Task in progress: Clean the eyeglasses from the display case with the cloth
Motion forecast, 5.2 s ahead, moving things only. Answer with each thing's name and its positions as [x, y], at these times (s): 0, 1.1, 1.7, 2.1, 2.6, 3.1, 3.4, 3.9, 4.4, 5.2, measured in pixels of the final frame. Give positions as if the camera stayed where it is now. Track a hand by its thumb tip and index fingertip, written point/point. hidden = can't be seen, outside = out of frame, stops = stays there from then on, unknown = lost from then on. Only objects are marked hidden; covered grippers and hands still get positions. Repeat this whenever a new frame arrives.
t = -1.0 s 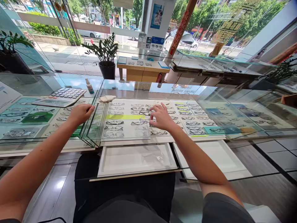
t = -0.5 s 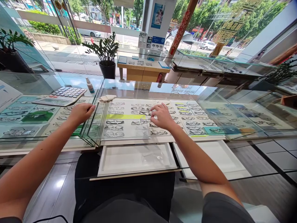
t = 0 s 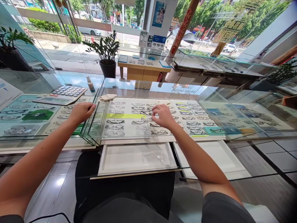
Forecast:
dark oval-framed eyeglasses: [138, 108] [138, 108] [138, 108] [135, 111] [124, 123] [105, 158] [95, 132] [146, 100] [158, 89] [149, 103]
left hand: [96, 106]/[90, 112] [100, 107]/[95, 99] [99, 108]/[95, 99] [100, 107]/[95, 100] stops
right hand: [152, 116]/[153, 118] [141, 123]/[139, 121] [141, 115]/[139, 116] [139, 114]/[138, 115] [129, 124]/[127, 124] [120, 158]/[119, 157] [127, 130]/[126, 130] [153, 101]/[152, 101] [163, 91]/[162, 91] [153, 104]/[153, 104]

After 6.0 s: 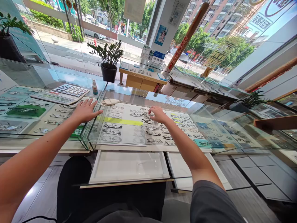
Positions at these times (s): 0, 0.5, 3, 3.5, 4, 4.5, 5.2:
beige cleaning cloth: [110, 102] [110, 102] [110, 102] [110, 102] [125, 105] [134, 110] hidden
black round-framed eyeglasses: [135, 114] [135, 114] [133, 112] [115, 135] [119, 163] [159, 121] [150, 99]
left hand: [102, 110]/[96, 101] [102, 110]/[96, 101] [101, 109]/[94, 100] [104, 108]/[102, 95] [127, 110]/[127, 107] [133, 113]/[136, 108] [133, 122]/[140, 121]
right hand: [151, 116]/[149, 115] [152, 114]/[151, 113] [133, 112]/[131, 113] [119, 137]/[116, 135] [126, 164]/[125, 158] [164, 124]/[166, 120] [153, 101]/[153, 99]

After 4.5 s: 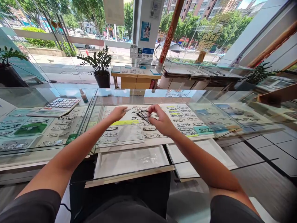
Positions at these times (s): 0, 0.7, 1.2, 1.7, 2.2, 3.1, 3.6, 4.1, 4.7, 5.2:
beige cleaning cloth: [125, 110] hidden hidden hidden hidden [95, 126] [57, 127] [58, 128] stops
black round-framed eyeglasses: [143, 115] [140, 96] [137, 101] [137, 102] [137, 102] [139, 103] stops
bunch of thin metal-framed eyeglasses: [108, 138] [108, 138] [108, 138] [108, 138] [108, 138] [108, 138] [108, 138] [107, 138] [107, 144] [95, 150]
left hand: [125, 113]/[128, 108] [125, 122]/[133, 119] [125, 133]/[132, 131] [130, 120]/[134, 120] [130, 133]/[134, 133] [93, 121]/[93, 120] [45, 121]/[48, 120] unknown
right hand: [149, 117]/[149, 113] [144, 98]/[143, 96] [140, 103]/[139, 101] [139, 102]/[138, 102] [140, 101]/[138, 101] [125, 106]/[121, 108] [112, 157]/[112, 159] [112, 140]/[111, 138] [111, 144]/[109, 144] [107, 147]/[103, 148]

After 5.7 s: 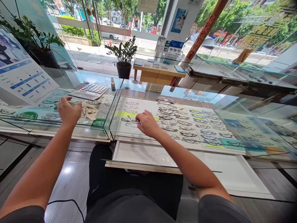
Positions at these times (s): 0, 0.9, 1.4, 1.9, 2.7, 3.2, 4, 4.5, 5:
black thick-framed eyeglasses: [129, 119] hidden hidden hidden hidden hidden [145, 153] [149, 108] [139, 106]
left hand: [80, 103]/[71, 98] [140, 138]/[138, 138] [133, 120]/[135, 115] [133, 120]/[133, 116] [131, 116]/[130, 115] [135, 117]/[133, 115] [137, 153]/[138, 151] [139, 109]/[137, 108] [135, 107]/[133, 106]
right hand: [139, 123]/[136, 122] [158, 108]/[156, 106] [211, 110]/[211, 110] [201, 112]/[201, 113] [199, 111]/[198, 113] [198, 111]/[197, 113] stops

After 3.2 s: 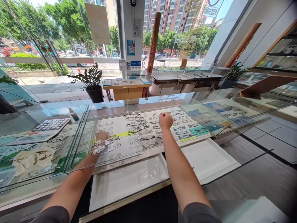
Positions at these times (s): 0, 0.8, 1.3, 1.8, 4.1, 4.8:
black thick-framed eyeglasses: hidden [125, 178] [111, 130] [107, 128] [106, 135] [106, 135]
left hand: [112, 138]/[109, 137] [118, 181]/[119, 179] [103, 133]/[102, 132] [105, 130]/[103, 129] [91, 131]/[86, 135] [90, 131]/[85, 135]
right hand: [162, 115]/[162, 117] [163, 115]/[162, 117] [162, 115]/[162, 117] [162, 115]/[162, 117] [110, 129]/[109, 126] [103, 129]/[103, 126]

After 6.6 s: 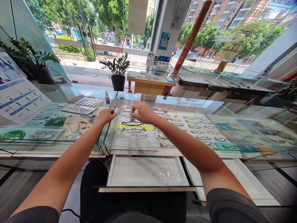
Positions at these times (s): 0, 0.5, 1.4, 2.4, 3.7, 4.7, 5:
bunch of thin metal-framed eyeglasses: [134, 134] [134, 134] [134, 134] [134, 134] [134, 134] [136, 118] [137, 119]
black thick-framed eyeglasses: [133, 123] [133, 123] [133, 123] [133, 123] [130, 112] stops
pale pink-framed eyeglasses: [126, 111] [129, 104] stops
right hand: [132, 114]/[132, 115] [135, 107]/[135, 109] [134, 100]/[132, 101] [130, 112]/[130, 109] [130, 121]/[131, 117] [130, 120]/[130, 118] [132, 119]/[133, 116]

